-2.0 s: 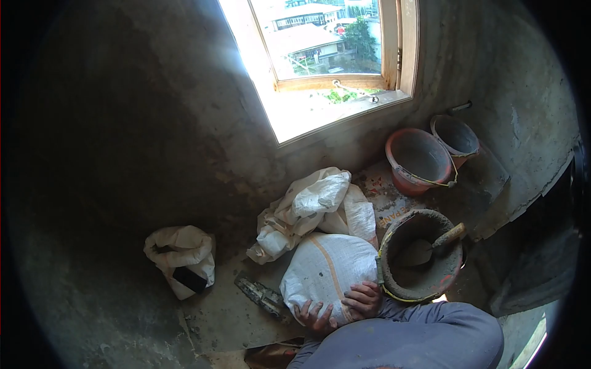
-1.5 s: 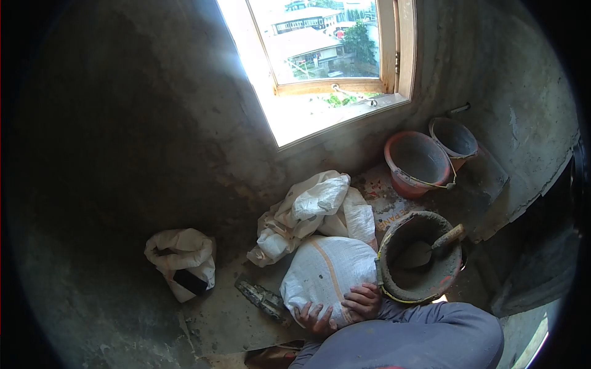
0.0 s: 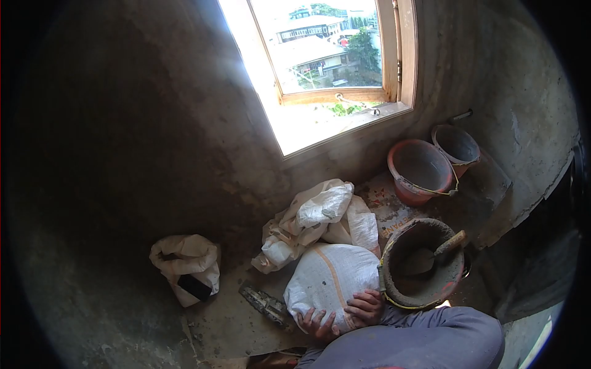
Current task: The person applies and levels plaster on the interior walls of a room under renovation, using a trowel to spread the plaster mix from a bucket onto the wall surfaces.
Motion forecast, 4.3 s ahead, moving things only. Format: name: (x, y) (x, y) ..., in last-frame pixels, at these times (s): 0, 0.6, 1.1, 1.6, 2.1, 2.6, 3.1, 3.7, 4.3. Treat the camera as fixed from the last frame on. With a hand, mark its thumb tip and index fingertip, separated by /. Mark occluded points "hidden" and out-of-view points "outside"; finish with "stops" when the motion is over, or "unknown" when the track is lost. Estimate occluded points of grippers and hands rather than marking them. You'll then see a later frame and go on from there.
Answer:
left hand: (336, 325)/(334, 315) (336, 325)/(334, 315) (337, 326)/(334, 315) (336, 325)/(334, 315) (335, 325)/(334, 314) (332, 325)/(332, 315) (331, 327)/(332, 316) (333, 327)/(325, 314) (342, 345)/(326, 334)

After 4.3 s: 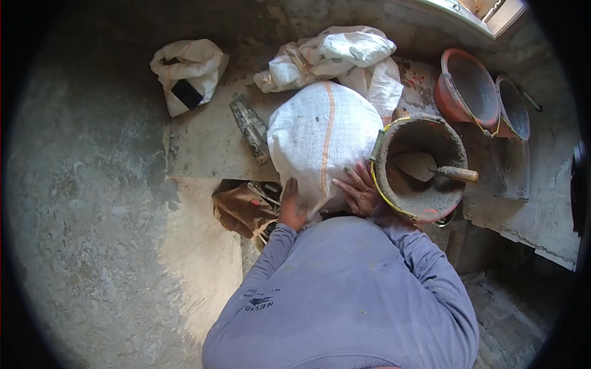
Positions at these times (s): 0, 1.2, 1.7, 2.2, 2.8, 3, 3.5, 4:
left hand: (304, 201)/(294, 180) (311, 186)/(310, 161) (314, 183)/(310, 160) (341, 182)/(328, 158) (351, 182)/(331, 155) (351, 182)/(331, 156) (344, 185)/(333, 163) (435, 278)/(455, 254)
right hand: (347, 193)/(337, 181) (361, 220)/(368, 213) (369, 238)/(374, 219) (424, 253)/(426, 238) (410, 261)/(411, 244) (410, 258)/(411, 242) (382, 244)/(384, 228) (440, 275)/(454, 274)

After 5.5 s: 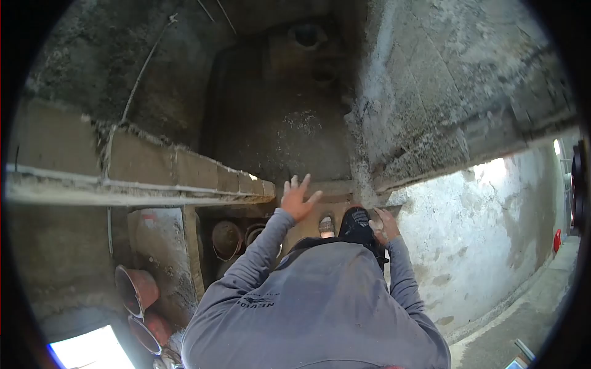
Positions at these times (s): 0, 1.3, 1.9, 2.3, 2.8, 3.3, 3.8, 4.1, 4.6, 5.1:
right hand: (371, 223)/(376, 209) (294, 53)/(289, 52) (271, 36)/(267, 36) (238, 29)/(232, 32) (221, 41)/(216, 45) (191, 50)/(190, 54) (174, 63)/(168, 65) (167, 66)/(164, 75) (166, 60)/(160, 71) (156, 46)/(158, 61)

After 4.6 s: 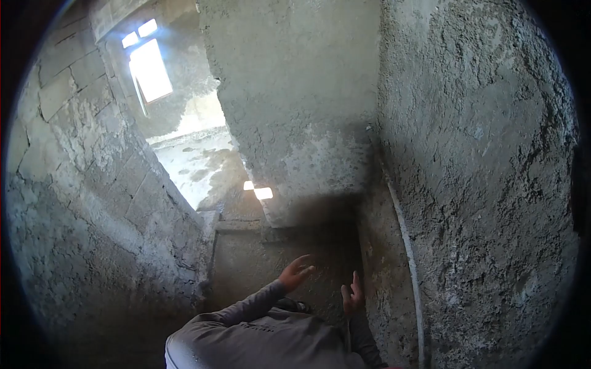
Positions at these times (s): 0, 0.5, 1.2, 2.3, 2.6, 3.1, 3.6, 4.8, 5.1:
left hand: (313, 271)/(309, 255) (305, 269)/(302, 245) (237, 271)/(234, 273) (261, 228)/(261, 210) (281, 210)/(279, 195) (263, 243)/(271, 230) (258, 275)/(263, 277) (245, 328)/(263, 336) (240, 319)/(256, 327)
right hand: (344, 286)/(357, 272) (343, 281)/(338, 262) (270, 246)/(266, 245) (296, 254)/(308, 243) (311, 257)/(328, 253) (266, 318)/(273, 329) (252, 296)/(261, 299) (220, 333)/(229, 339) (214, 329)/(223, 338)

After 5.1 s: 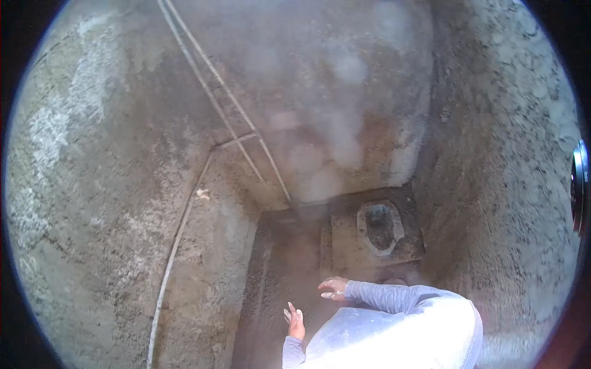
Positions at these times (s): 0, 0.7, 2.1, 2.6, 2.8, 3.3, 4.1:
left hand: (299, 311)/(288, 302) (304, 313)/(291, 304) (289, 290)/(272, 290) (254, 272)/(242, 275) (242, 248)/(228, 246) (242, 193)/(232, 178) (275, 78)/(272, 65)
right hand: (323, 296)/(320, 288) (337, 312)/(335, 303) (356, 263)/(355, 257) (306, 264)/(298, 256) (286, 223)/(286, 218) (275, 108)/(277, 101) (297, 54)/(302, 42)

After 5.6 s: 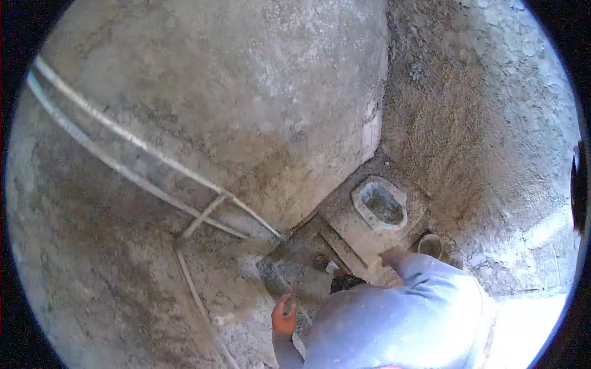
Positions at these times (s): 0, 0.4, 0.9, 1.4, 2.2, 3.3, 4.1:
left hand: (293, 307)/(286, 294) (318, 335)/(313, 326) (361, 359)/(351, 357) (432, 356)/(421, 361) outside outside unknown
right hand: (384, 266)/(379, 256) (343, 283)/(325, 279) (390, 287)/(375, 286) (422, 269)/(411, 272) (449, 349)/(440, 355) (393, 359)/(386, 361) (388, 353)/(385, 350)

